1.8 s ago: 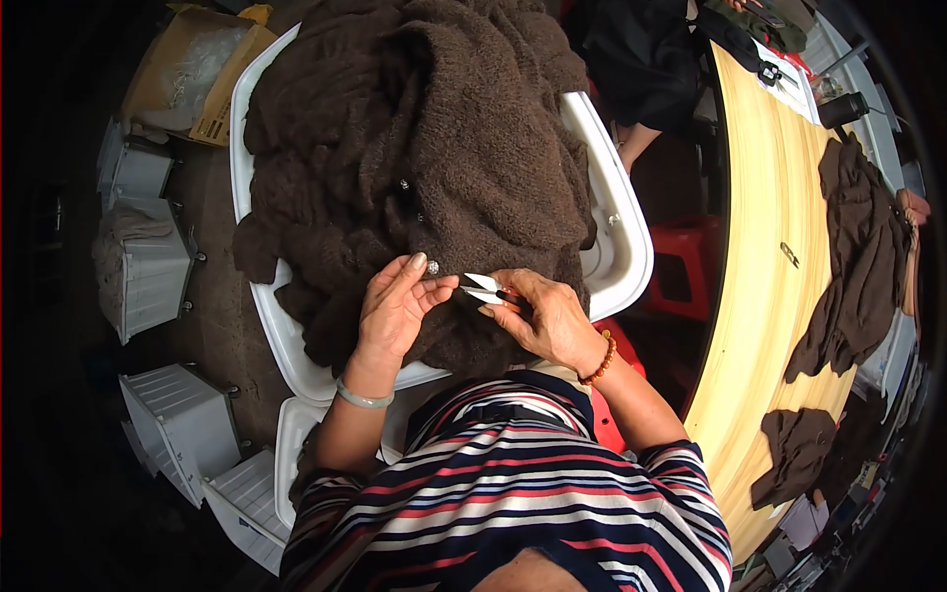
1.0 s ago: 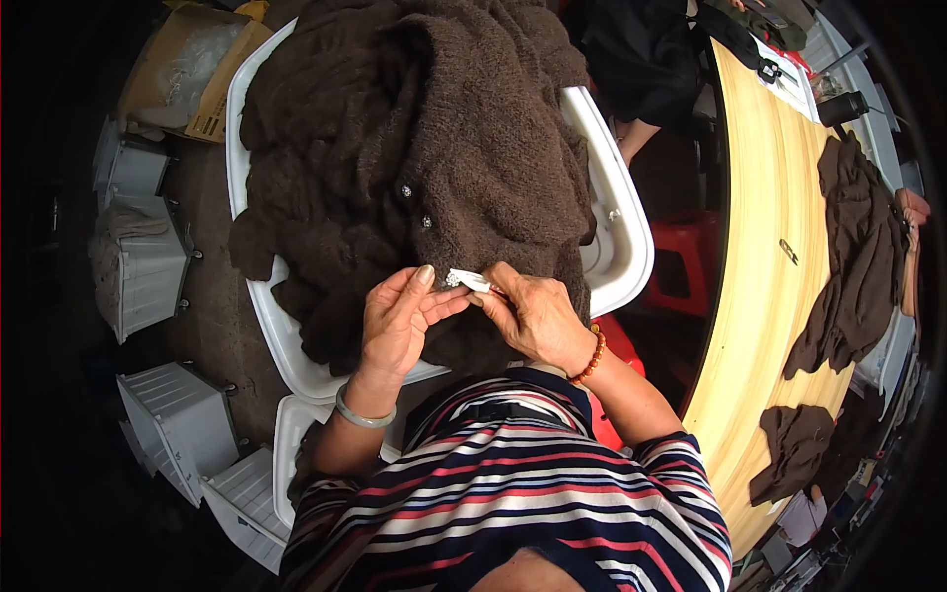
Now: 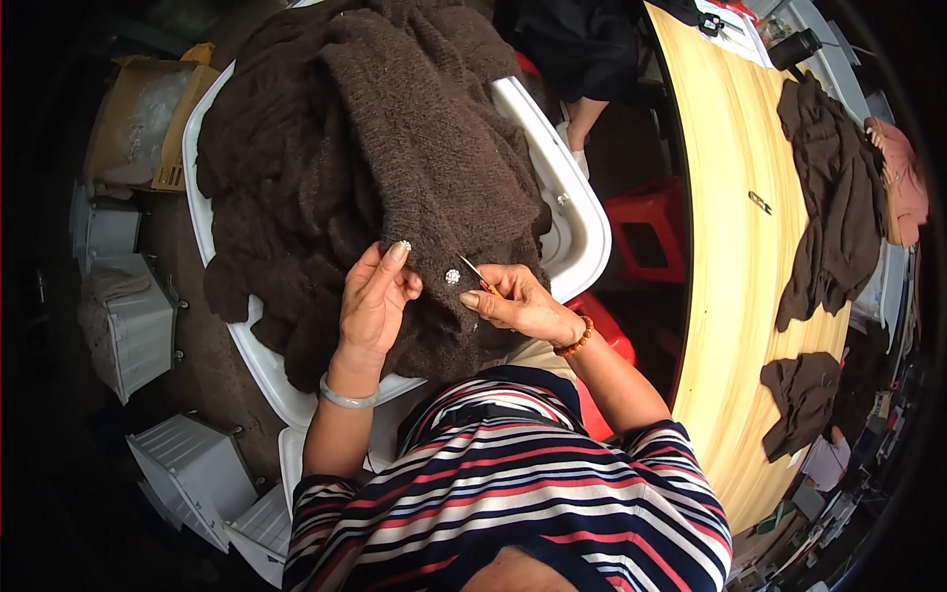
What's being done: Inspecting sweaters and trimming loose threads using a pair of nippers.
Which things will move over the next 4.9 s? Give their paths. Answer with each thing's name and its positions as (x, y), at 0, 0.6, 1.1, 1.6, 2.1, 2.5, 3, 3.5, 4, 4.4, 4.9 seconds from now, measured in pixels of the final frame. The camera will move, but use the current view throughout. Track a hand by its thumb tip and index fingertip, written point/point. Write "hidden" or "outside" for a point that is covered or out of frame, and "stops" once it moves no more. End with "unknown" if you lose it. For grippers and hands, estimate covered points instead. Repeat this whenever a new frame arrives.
orange-handled thread nippers: (482, 278) (580, 261) (612, 271) (604, 265) (593, 263) (590, 260) (588, 262) (586, 266) (582, 270) (576, 275) (541, 282)
brown buttoned sweater: (444, 200) (481, 182) (529, 192) (518, 189) (515, 189) (511, 187) (506, 187) (504, 193) (506, 198) (501, 198) (482, 191)
left hand: (395, 245)/(404, 246) (437, 242)/(460, 253) (472, 224)/(491, 230) (462, 209)/(481, 210) (464, 210)/(481, 214) (469, 219)/(485, 225) (528, 292)/(513, 255) (537, 275)/(532, 266) (522, 295)/(517, 290) (517, 296)/(511, 292) (501, 290)/(499, 286)
right hand: (468, 299)/(470, 308) (559, 280)/(555, 280) (593, 282)/(581, 277) (587, 274)/(573, 273) (577, 269)/(564, 270) (574, 269)/(559, 269) (571, 273)/(557, 272) (570, 278)/(554, 274) (565, 277)/(555, 283) (557, 281)/(548, 277) (537, 298)/(547, 267)

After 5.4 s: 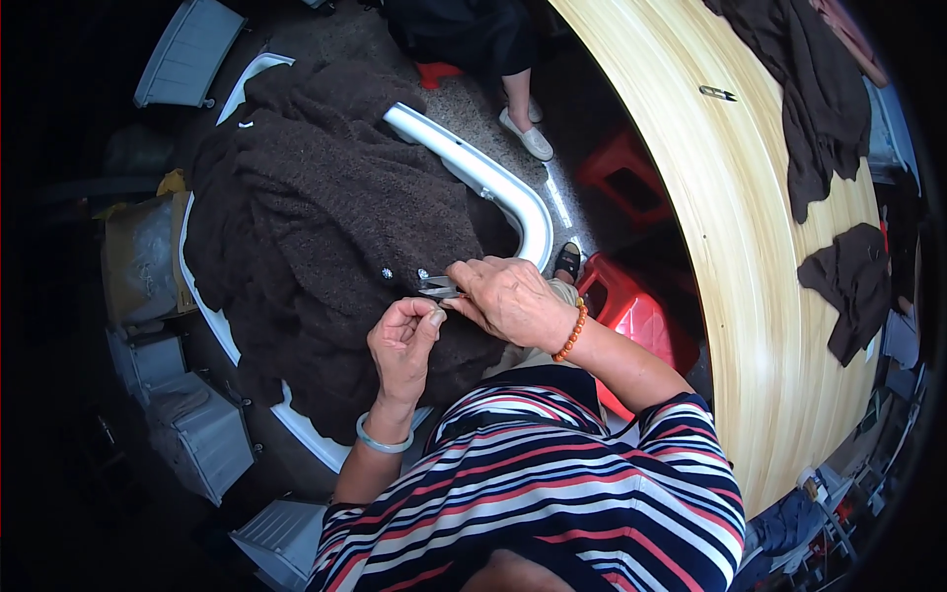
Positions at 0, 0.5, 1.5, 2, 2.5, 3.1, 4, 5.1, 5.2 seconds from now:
orange-handled thread nippers: (445, 287) (447, 281) (501, 216) (500, 224) (526, 210) hidden hidden (559, 222) (548, 237)
brown buttoned sweater: (377, 229) (381, 228) (377, 219) (398, 239) (403, 216) (643, 301) (765, 249) (841, 257) (841, 257)
left hand: (438, 314)/(435, 308) (446, 314)/(442, 309) (403, 189)/(341, 178) (547, 359)/(547, 353) (524, 316)/(511, 290) (588, 256)/(620, 167) (802, 260)/(795, 198) (393, 305)/(352, 271) (395, 314)/(354, 279)
right hand: (456, 301)/(469, 283) (455, 296)/(471, 280) (493, 235)/(507, 221) (472, 267)/(468, 212) (507, 217)/(494, 187) unknown

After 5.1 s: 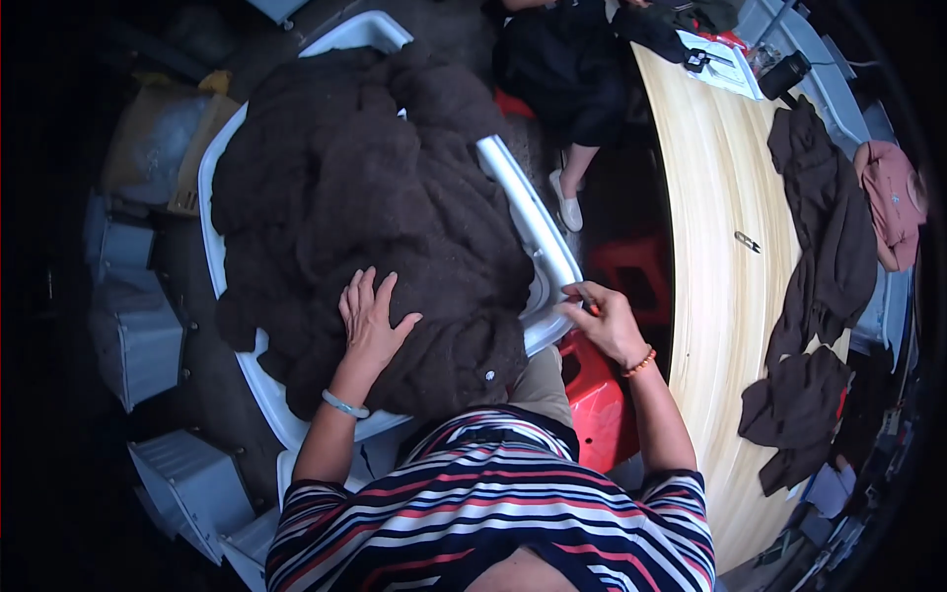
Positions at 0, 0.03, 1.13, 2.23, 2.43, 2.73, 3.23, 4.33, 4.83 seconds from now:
orange-handled thread nippers: (586, 303) (574, 312) hidden hidden (625, 556) (473, 315) (404, 200) (408, 242) (437, 243)
brown buttoned sweater: (414, 266) (414, 266) (368, 296) (384, 280) (385, 281) (384, 280) (359, 283) (367, 298) (373, 295)
left hand: (413, 313)/(392, 267) (411, 322)/(389, 275) (204, 264)/(206, 247) (303, 272)/(290, 256) (290, 266)/(287, 257) (299, 277)/(288, 255) (250, 321)/(259, 311) (286, 381)/(287, 372) (348, 308)/(339, 278)
right hand: (572, 310)/(575, 291) (552, 322)/(558, 294) (588, 145)/(588, 149) outside outside outside (378, 215)/(392, 199) (382, 274)/(381, 261) (409, 267)/(399, 253)

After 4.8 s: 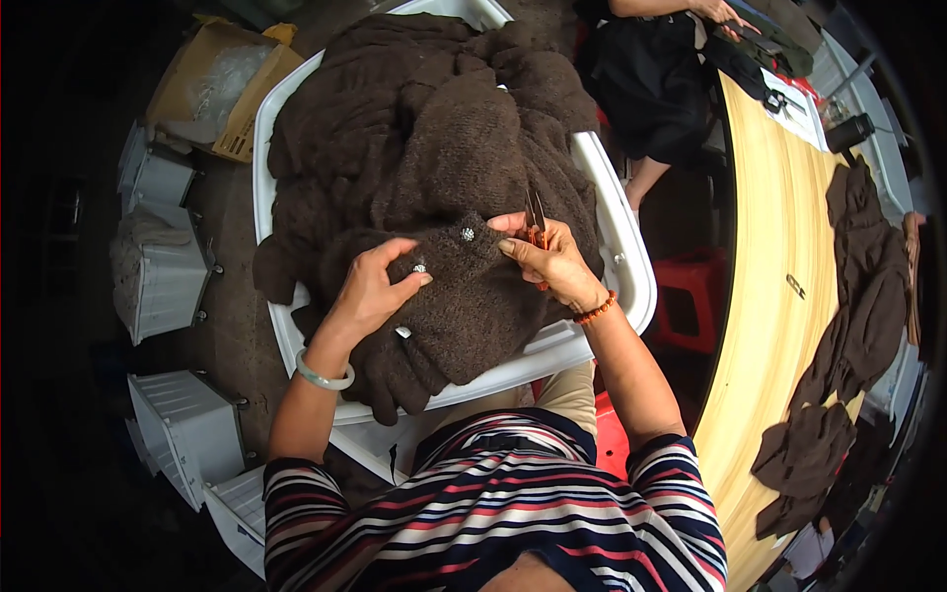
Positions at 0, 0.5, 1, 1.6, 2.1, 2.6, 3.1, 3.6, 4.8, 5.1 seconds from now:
orange-handled thread nippers: (536, 225) (569, 238) (528, 308) (534, 315) (558, 278) (549, 252) (526, 277) (580, 256) (809, 377) (832, 413)
brown buttoned sweater: (451, 266) (459, 264) (458, 254) (467, 254) (470, 249) (470, 243) (472, 243) (476, 244) (677, 354) (746, 359)
left hand: (423, 275)/(418, 242) (457, 308)/(470, 293) (462, 279)/(471, 284) (470, 281)/(475, 284) (473, 277)/(478, 263) (488, 236)/(499, 238) (486, 239)/(495, 254) (485, 239)/(499, 252) (577, 289)/(586, 285) (742, 295)/(745, 298)
right hand: (503, 244)/(492, 227) (537, 243)/(526, 231) (491, 316)/(500, 277) (507, 307)/(506, 298) (523, 275)/(527, 268) (517, 249)/(518, 233) (509, 268)/(512, 250) (547, 247)/(547, 251) (802, 349)/(796, 342) (831, 390)/(828, 385)

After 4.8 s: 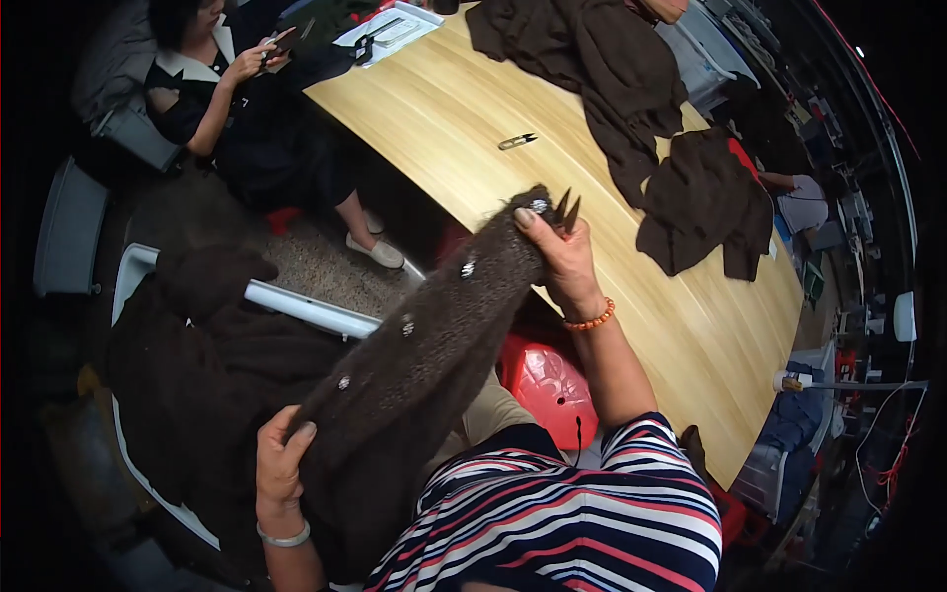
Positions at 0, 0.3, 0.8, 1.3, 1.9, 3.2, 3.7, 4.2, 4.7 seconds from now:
orange-handled thread nippers: (564, 218) (657, 175) (621, 214) (628, 267) (624, 274) stops
brown buttoned sweater: (407, 385) (499, 282) (508, 287) (535, 326) (533, 316) (543, 313) (536, 309) (526, 309) (529, 308)
left hand: (312, 425)/(318, 412) (423, 259)/(437, 250) (482, 234)/(494, 235) (515, 284)/(520, 279) (493, 269)/(492, 256) (553, 282)/(559, 274) (554, 292)/(563, 267) (495, 263)/(498, 234) (515, 270)/(514, 241)
right hand: (522, 216)/(513, 217) (630, 166)/(623, 166) (602, 212)/(604, 227) (610, 269)/(609, 278) (606, 275)/(604, 281) stops

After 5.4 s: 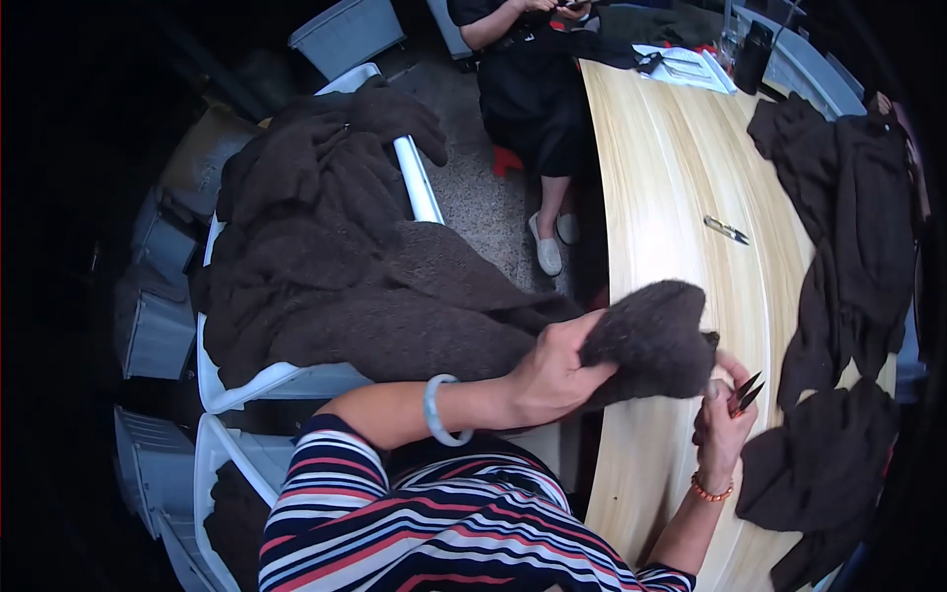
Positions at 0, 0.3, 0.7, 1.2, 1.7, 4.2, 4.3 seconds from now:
orange-handled thread nippers: (740, 400) (748, 460) (701, 418) (704, 408) (707, 396) (561, 374) (561, 374)
brown buttoned sweater: (496, 326) (586, 354) (730, 306) (682, 265) (660, 329) (771, 485) (771, 485)
brown knit sweater: (303, 237) (303, 237) (303, 237) (303, 237) (303, 237) (398, 255) (399, 264)
left hand: (614, 367)/(629, 336) (809, 395)/(828, 349) (763, 197)/(799, 219) (680, 149)/(731, 175) (699, 231)/(714, 214) (482, 399)/(494, 353) (491, 412)/(502, 366)
right hand: (710, 386)/(719, 367) (730, 445)/(747, 419) (687, 413)/(700, 400) (702, 351)/(724, 330) (692, 386)/(689, 388) (534, 322)/(530, 306) (525, 331)/(523, 316)

